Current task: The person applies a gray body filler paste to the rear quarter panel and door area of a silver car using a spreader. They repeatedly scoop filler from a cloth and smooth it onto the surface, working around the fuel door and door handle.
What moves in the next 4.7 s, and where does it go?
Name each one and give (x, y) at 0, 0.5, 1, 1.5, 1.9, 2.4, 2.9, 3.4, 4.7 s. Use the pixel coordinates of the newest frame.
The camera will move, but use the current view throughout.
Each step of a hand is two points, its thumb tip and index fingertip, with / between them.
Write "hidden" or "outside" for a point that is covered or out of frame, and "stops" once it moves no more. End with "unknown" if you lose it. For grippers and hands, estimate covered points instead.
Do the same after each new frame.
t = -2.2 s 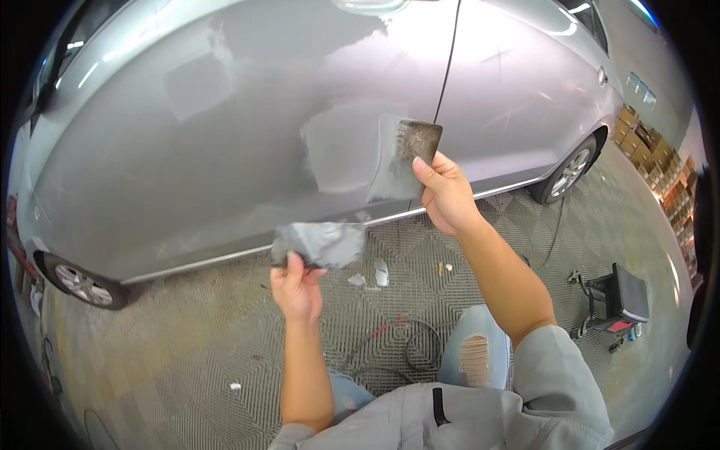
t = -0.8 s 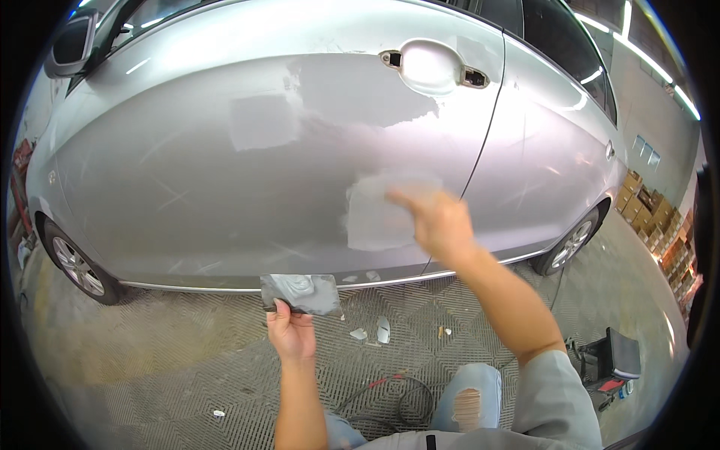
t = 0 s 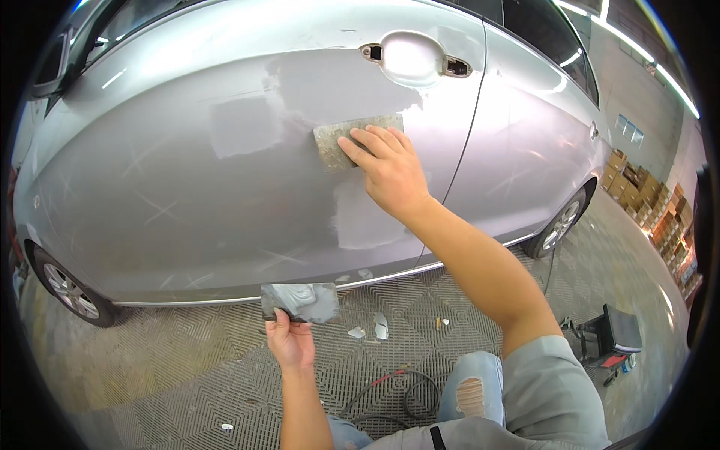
metal spreader with a dark grip edge: (351, 139) (384, 279) (404, 74) (425, 82) (419, 93) (414, 93) (408, 94) (400, 88) (440, 284)
metal plate loaded with gray filler: (299, 303) (316, 300) (313, 299) (307, 299) (307, 301) (306, 301) (306, 301) (304, 301) (378, 300)
left hand: (274, 308)/(280, 296) (292, 306)/(296, 296) (288, 305)/(293, 296) (282, 306)/(287, 295) (280, 307)/(287, 296) (280, 307)/(286, 296) (279, 307)/(284, 296) (278, 307)/(283, 296) (351, 302)/(350, 288)
right hand: (371, 159)/(346, 141) (397, 284)/(389, 277) (416, 60)/(410, 61) (433, 65)/(430, 65) (428, 79)/(424, 76) (419, 78)/(419, 79) (419, 78)/(416, 78) (412, 71)/(407, 70) (449, 290)/(443, 281)

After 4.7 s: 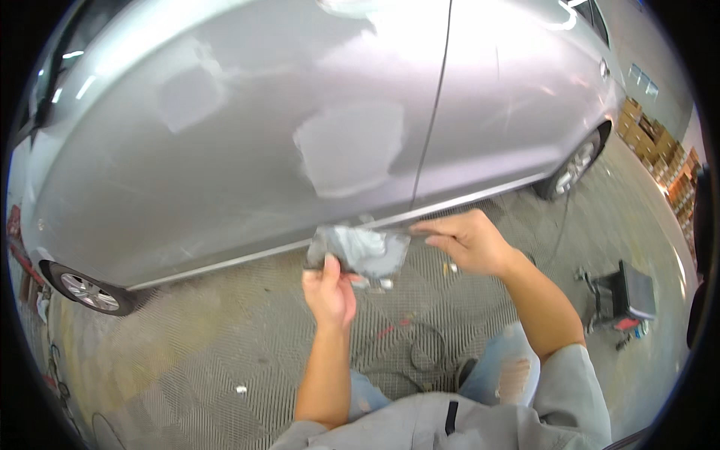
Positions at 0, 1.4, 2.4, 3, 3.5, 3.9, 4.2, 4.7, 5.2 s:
metal spreader with a dark grip edge: (421, 232) (368, 28) (461, 218) (465, 213) (440, 244) (449, 237) (417, 257) (444, 246) (438, 242)
metal plate loaded with gray filler: (358, 251) (329, 254) (413, 258) (416, 253) (375, 248) (411, 268) (413, 301) (386, 257) (364, 247)
left hand: (328, 255)/(328, 240) (303, 258)/(308, 244) (392, 256)/(394, 248) (394, 257)/(399, 252) (353, 249)/(356, 238) (390, 264)/(393, 257) (409, 275)/(417, 264) (367, 251)/(375, 243) (342, 246)/(343, 237)
right hand: (431, 239)/(425, 228) (389, 17)/(387, 14) (474, 220)/(466, 212) (479, 226)/(471, 216) (450, 247)/(444, 239) (455, 230)/(450, 222) (426, 248)/(416, 236) (454, 237)/(447, 224) (451, 243)/(447, 237)

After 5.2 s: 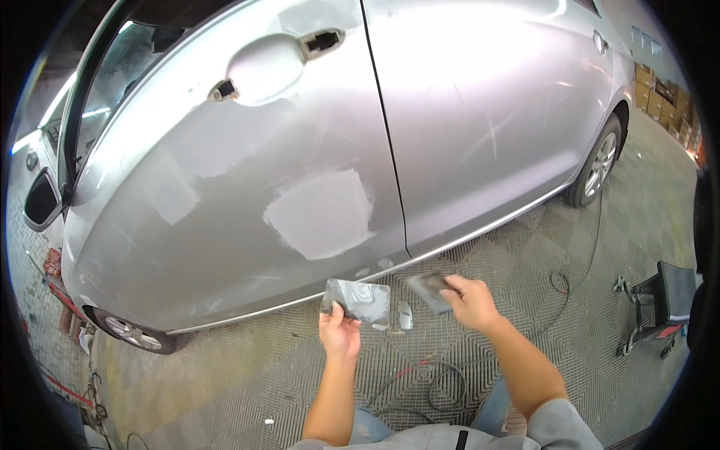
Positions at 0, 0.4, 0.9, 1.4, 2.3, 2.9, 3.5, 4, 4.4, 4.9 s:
metal spreader with a dark grip edge: (432, 290) (433, 293) (393, 302) (322, 315) (316, 342) (341, 298) (419, 171) (355, 126) (359, 148) (318, 28)
metal plate loaded with gray filler: (357, 300) (383, 321) (380, 347) (331, 368) (325, 390) (330, 349) (315, 230) (292, 157) (290, 146) (341, 248)
left hand: (335, 301)/(337, 293) (367, 317)/(370, 310) (371, 343)/(380, 325) (313, 367)/(309, 346) (307, 390)/(304, 370) (316, 346)/(322, 322) (295, 218)/(304, 201) (264, 149)/(278, 142) (257, 151)/(257, 143) (316, 241)/(319, 235)
right hand: (445, 290)/(442, 283) (444, 287)/(441, 279) (379, 290)/(370, 279) (291, 87)/(305, 78) (290, 78)/(302, 74) (312, 164)/(300, 142) (437, 171)/(444, 159) (403, 125)/(364, 116) (403, 155)/(365, 154) (349, 27)/(318, 23)

